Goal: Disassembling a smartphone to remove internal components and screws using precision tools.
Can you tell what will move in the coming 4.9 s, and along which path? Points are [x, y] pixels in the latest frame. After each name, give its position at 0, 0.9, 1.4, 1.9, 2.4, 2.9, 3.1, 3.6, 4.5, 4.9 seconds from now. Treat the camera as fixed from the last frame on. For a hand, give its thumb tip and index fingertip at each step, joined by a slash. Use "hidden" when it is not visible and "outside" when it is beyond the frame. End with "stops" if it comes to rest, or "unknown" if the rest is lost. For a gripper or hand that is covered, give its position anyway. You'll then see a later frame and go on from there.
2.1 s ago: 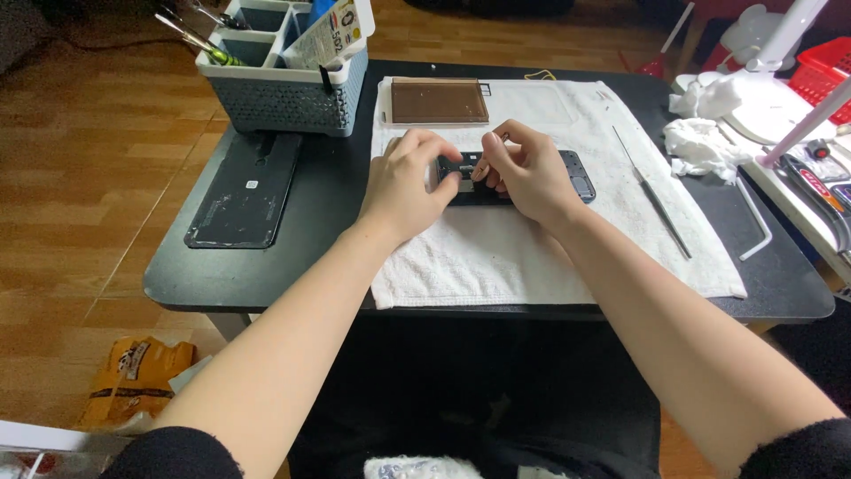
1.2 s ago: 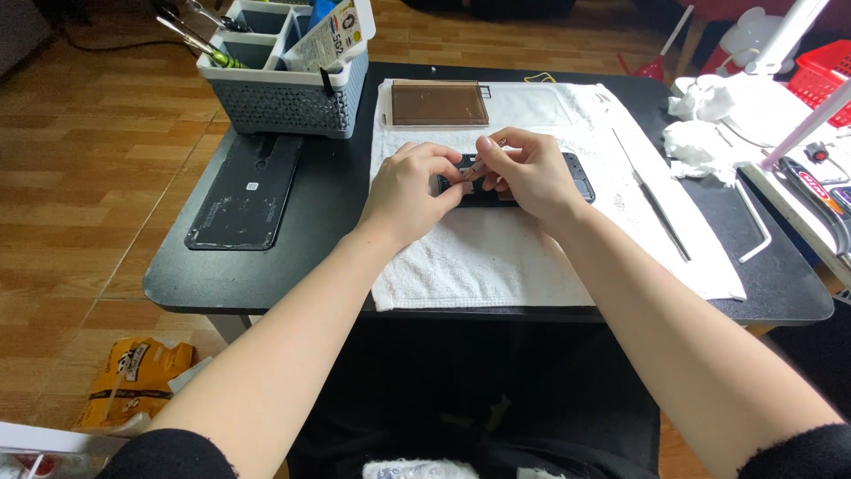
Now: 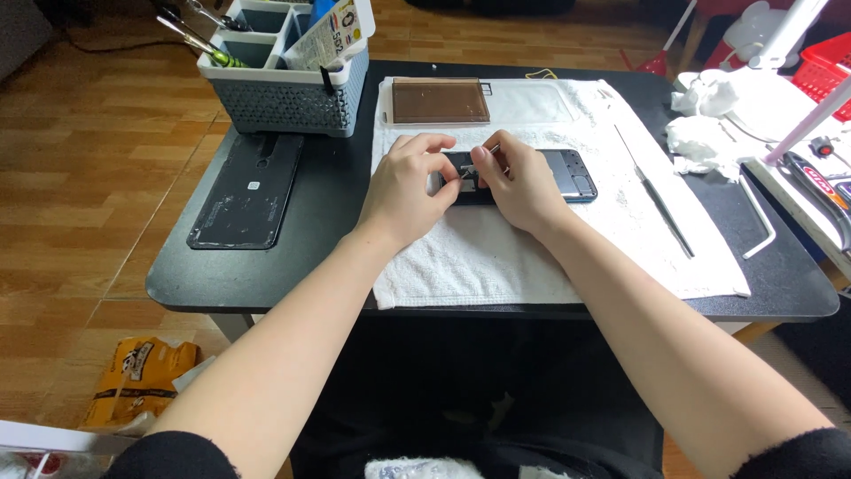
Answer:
left hand: [455, 182]/[453, 185] [458, 173]/[453, 173] [454, 177]/[451, 179] [457, 174]/[454, 177] [455, 165]/[452, 171] stops
right hand: [474, 146]/[477, 164] [475, 147]/[469, 160] [471, 151]/[472, 163] [471, 150]/[471, 159] [472, 143]/[472, 154] stops

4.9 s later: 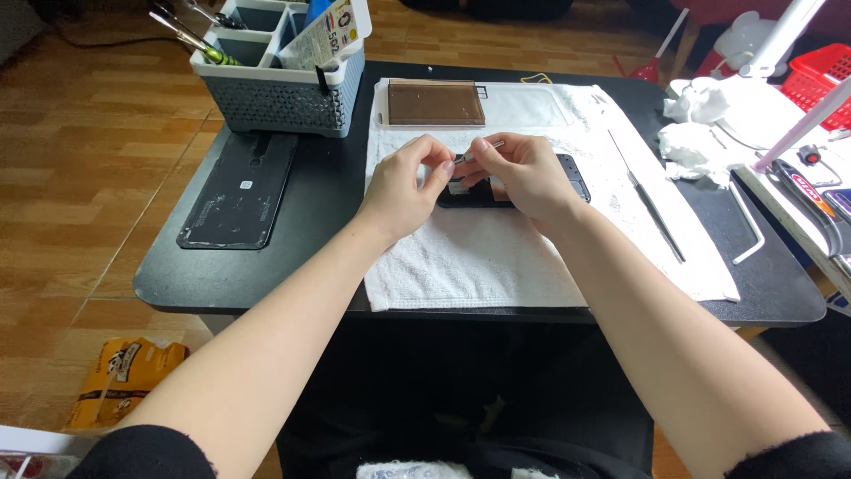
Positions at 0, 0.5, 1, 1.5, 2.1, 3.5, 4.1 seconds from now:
small metal precision screwdriver: [479, 152] [478, 155] [480, 156] [478, 162] [474, 165] stops
left hand: [450, 162]/[449, 170] [452, 170]/[450, 173] [455, 172]/[446, 170] [457, 184]/[454, 156] [465, 186]/[456, 154] [468, 184]/[454, 161] [470, 183]/[449, 158]
right hand: [469, 139]/[462, 155] [470, 143]/[463, 154] [472, 143]/[465, 154] [463, 167]/[468, 173] [460, 167]/[464, 170] [453, 157]/[472, 184] [463, 162]/[470, 174]

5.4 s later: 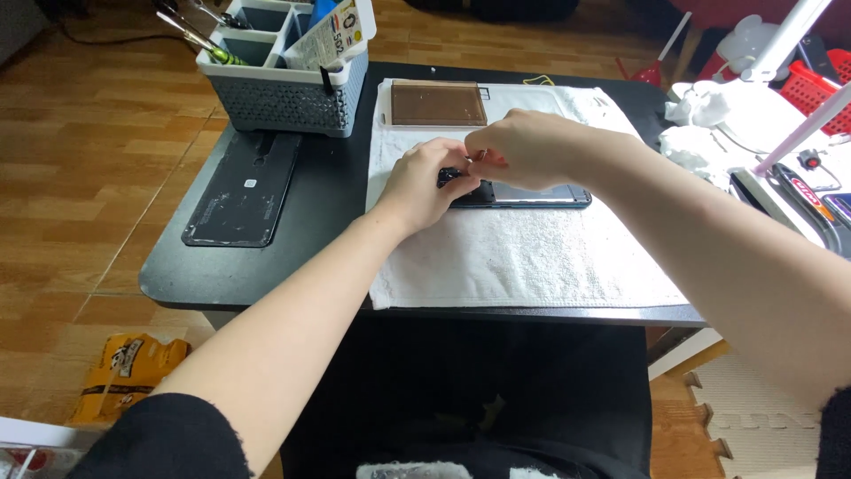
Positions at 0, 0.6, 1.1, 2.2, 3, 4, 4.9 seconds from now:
small metal precision screwdriver: [476, 158] [469, 163] [470, 164] hidden hidden [519, 158] [517, 161]
left hand: [474, 180]/[474, 173] [421, 179]/[449, 151] [423, 182]/[448, 153] [451, 184]/[459, 150] [450, 184]/[456, 153] [463, 124]/[472, 122] [473, 118]/[468, 127]
right hand: [472, 166]/[482, 174] [460, 163]/[494, 185] [462, 169]/[471, 183] [465, 171]/[495, 193] [473, 172]/[479, 179] [504, 154]/[513, 176] [504, 153]/[509, 175]

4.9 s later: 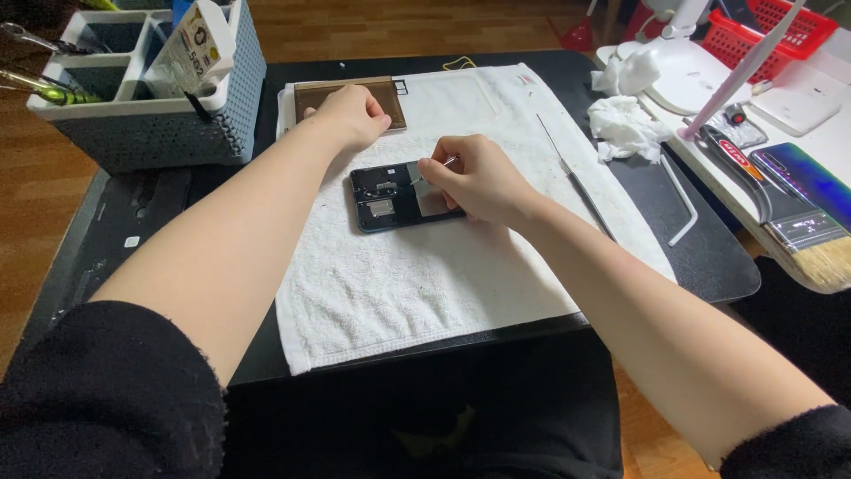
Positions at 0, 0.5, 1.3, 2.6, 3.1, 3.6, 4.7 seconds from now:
small metal precision screwdriver: [437, 168] [436, 165] [381, 174] [382, 167] [375, 171] [369, 168] [375, 181]
left hand: [390, 118]/[386, 129] [362, 157]/[362, 149] [360, 204]/[363, 177] [361, 198]/[361, 172] [361, 199]/[355, 168] [364, 194]/[347, 164] [354, 198]/[342, 167]
right hand: [421, 162]/[432, 184] [427, 170]/[424, 167] [373, 152]/[373, 180] [369, 153]/[372, 177] [352, 148]/[366, 183] [346, 146]/[358, 179] [355, 178]/[367, 197]

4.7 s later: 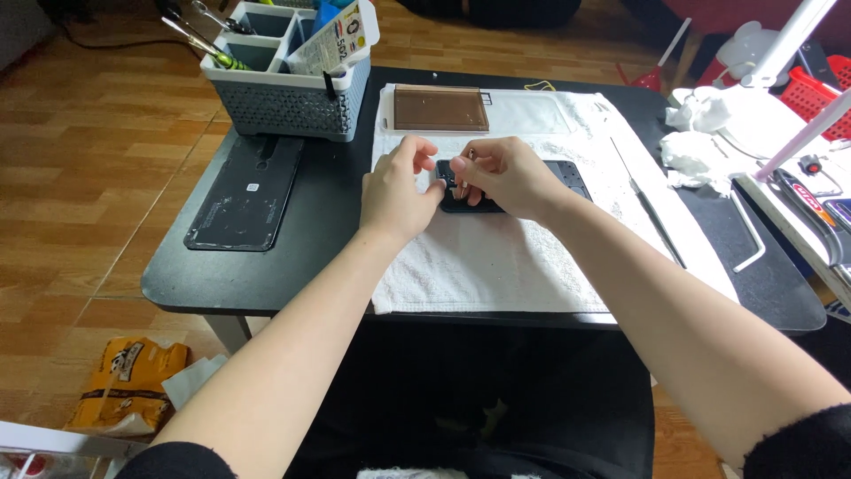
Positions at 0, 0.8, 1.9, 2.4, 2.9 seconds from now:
small metal precision screwdriver: [464, 168] [465, 175] [447, 173] hidden hidden
right hand: [448, 162]/[453, 181] [452, 173]/[457, 187] [459, 189]/[465, 191] [463, 185]/[463, 186] [440, 177]/[471, 184]

